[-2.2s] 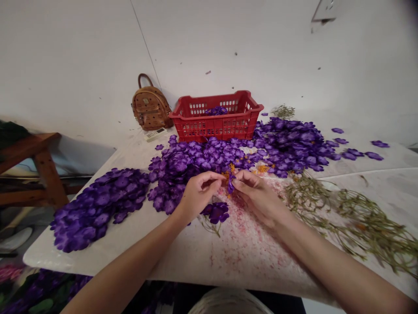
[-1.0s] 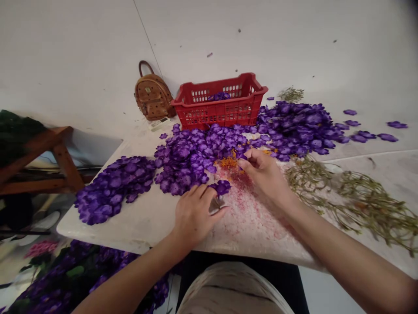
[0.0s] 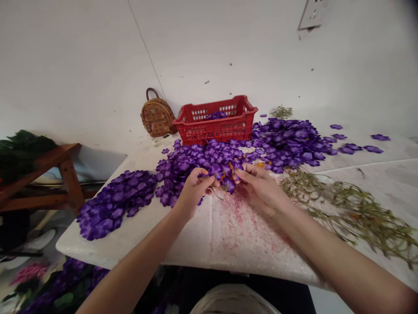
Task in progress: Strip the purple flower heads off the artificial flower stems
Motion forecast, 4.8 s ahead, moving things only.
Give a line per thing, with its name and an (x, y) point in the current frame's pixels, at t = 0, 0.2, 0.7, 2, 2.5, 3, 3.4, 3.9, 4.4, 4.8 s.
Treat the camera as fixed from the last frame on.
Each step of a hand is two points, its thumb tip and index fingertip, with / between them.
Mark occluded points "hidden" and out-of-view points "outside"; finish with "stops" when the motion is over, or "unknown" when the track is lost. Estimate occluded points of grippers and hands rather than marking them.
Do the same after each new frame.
green sprig with purple flowers: (221, 185) (220, 184) (225, 181) (230, 177) (232, 173) (234, 175) (231, 183) (228, 180) stops
purple flower head: (239, 169) (238, 170) (240, 166) (235, 170) (237, 169) (239, 166) (244, 166) (237, 173) (232, 177) (231, 177)
left hand: (217, 177)/(208, 176) (216, 177)/(212, 179) (223, 179)/(221, 176) (228, 172)/(227, 171) (226, 178)/(231, 176) (229, 181)/(233, 179) (229, 178)/(232, 180) (227, 176)/(230, 179) (228, 177)/(229, 181) (228, 179)/(230, 184)
right hand: (234, 171)/(243, 179) (234, 172)/(244, 178) (238, 166)/(249, 176) (234, 171)/(241, 179) (235, 171)/(240, 177) (238, 168)/(241, 172) (241, 163)/(246, 169) (236, 171)/(241, 178) (234, 175)/(238, 180) (231, 177)/(238, 182)

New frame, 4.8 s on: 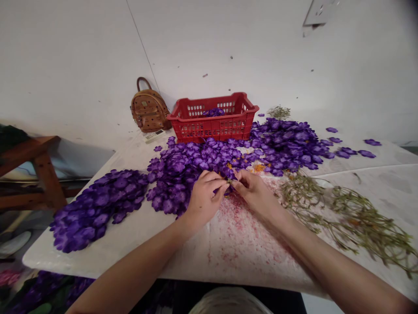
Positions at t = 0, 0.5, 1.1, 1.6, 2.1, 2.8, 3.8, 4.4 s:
green sprig with purple flowers: (227, 185) (222, 180) (208, 188) (216, 191) (215, 190) (214, 194) (193, 188) (195, 187)
left hand: (229, 183)/(230, 188) (221, 173)/(226, 173) (210, 172)/(215, 167) (225, 182)/(228, 182) (224, 180)/(227, 181) (225, 182)/(226, 188) (200, 167)/(199, 170) (201, 173)/(201, 178)
right hand: (232, 181)/(239, 187) (229, 178)/(237, 187) (230, 192)/(227, 196) (230, 181)/(234, 182) (229, 181)/(230, 183) (231, 186)/(228, 193) (233, 177)/(234, 185) (226, 175)/(231, 184)

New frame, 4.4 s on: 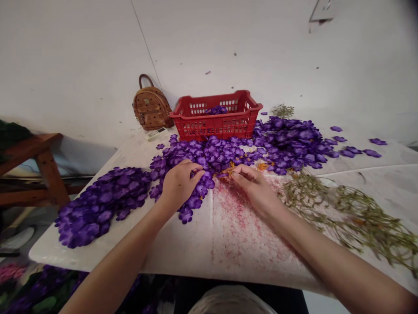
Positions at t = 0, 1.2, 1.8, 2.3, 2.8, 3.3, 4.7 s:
green sprig with purple flowers: (198, 185) (214, 186) (215, 187) (215, 196) (204, 193) (172, 196) (182, 192)
left hand: (204, 171)/(204, 176) (226, 180)/(226, 180) (226, 180)/(228, 183) (229, 177)/(227, 185) (216, 179)/(219, 184) (173, 190)/(171, 182) (188, 179)/(180, 191)
right hand: (230, 173)/(235, 182) (231, 180)/(236, 188) (230, 180)/(234, 184) (225, 190)/(228, 182) (232, 182)/(236, 188) stops

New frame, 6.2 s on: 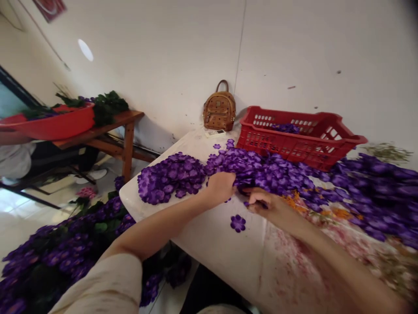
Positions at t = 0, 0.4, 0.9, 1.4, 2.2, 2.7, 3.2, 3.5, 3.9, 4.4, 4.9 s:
green sprig with purple flowers: (230, 188) (237, 171) (231, 160) (207, 169) (213, 187) (217, 183) (243, 203) (252, 209) (259, 211) (263, 212) (264, 211)
purple flower head: (247, 203) (253, 174) (276, 165) (309, 183) (245, 206) (269, 216) (272, 200) (277, 204) (282, 205) (288, 205) (284, 202)
heap of purple flower heads: (255, 172) (256, 163) (258, 167) (252, 168) stops
left hand: (235, 185)/(233, 181) (245, 164)/(240, 160) (245, 157)/(239, 148) (220, 162)/(216, 165) (214, 185)/(219, 180) (219, 173)/(219, 177) (268, 195)/(262, 199) (280, 199)/(275, 203) (286, 200)/(279, 205) (286, 195)/(283, 203) (283, 199)/(279, 204)
right hand: (246, 207)/(253, 211) (250, 177)/(257, 182) (271, 166)/(277, 169) (307, 180)/(310, 186) (246, 211)/(252, 217) (268, 220)/(277, 228) (283, 199)/(287, 209) (288, 201)/(291, 210) (294, 202)/(294, 210) (294, 201)/(297, 212) (284, 205)/(289, 201)

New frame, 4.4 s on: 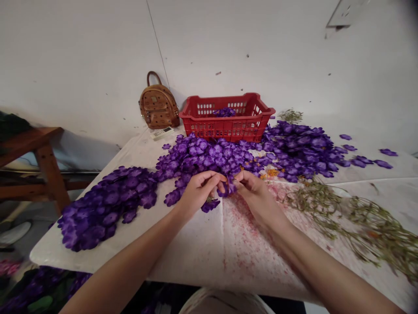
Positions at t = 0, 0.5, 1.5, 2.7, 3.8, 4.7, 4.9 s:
green sprig with purple flowers: (211, 201) (213, 199) (219, 193) (222, 198) (222, 201) (215, 194) (214, 195)
left hand: (224, 178)/(226, 185) (225, 181)/(224, 187) (218, 182)/(224, 177) (225, 185)/(227, 184) (225, 186)/(228, 190) (213, 178)/(216, 177) (214, 178)/(216, 178)
right hand: (231, 180)/(236, 188) (224, 188)/(230, 181) (231, 183)/(238, 189) (234, 180)/(238, 188) (230, 183)/(235, 192) (278, 193)/(275, 196) (277, 183)/(270, 185)

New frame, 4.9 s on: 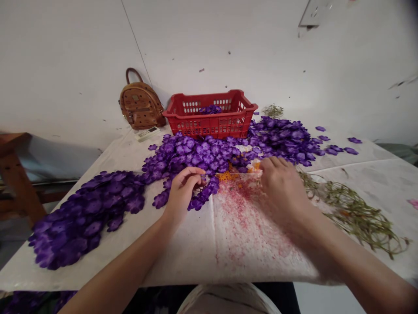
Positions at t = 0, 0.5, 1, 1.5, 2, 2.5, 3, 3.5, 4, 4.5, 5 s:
green sprig with purple flowers: (203, 192) (211, 196) (212, 196) (213, 200) (207, 212) (173, 179) (179, 197) (192, 206) (196, 207) (204, 206) (203, 203)
purple flower head: hidden hidden hidden hidden hidden hidden hidden (209, 193) (212, 190) (219, 185) (217, 192)
left hand: (202, 175)/(203, 175) (215, 182)/(220, 182) (219, 183)/(220, 185) (222, 186)/(223, 188) (222, 189)/(220, 197) (178, 163)/(180, 161) (189, 183)/(187, 187) (209, 183)/(206, 187) (212, 183)/(209, 188) (210, 184)/(214, 184) (209, 186)/(210, 190)
right hand: (263, 175)/(256, 177) (232, 180)/(230, 183) (224, 181)/(228, 187) (222, 184)/(227, 186) (225, 192)/(220, 195) (231, 184)/(230, 190) (230, 182)/(232, 190) (213, 183)/(216, 191) (217, 183)/(218, 190) (217, 181)/(222, 188) (211, 187)/(216, 187)

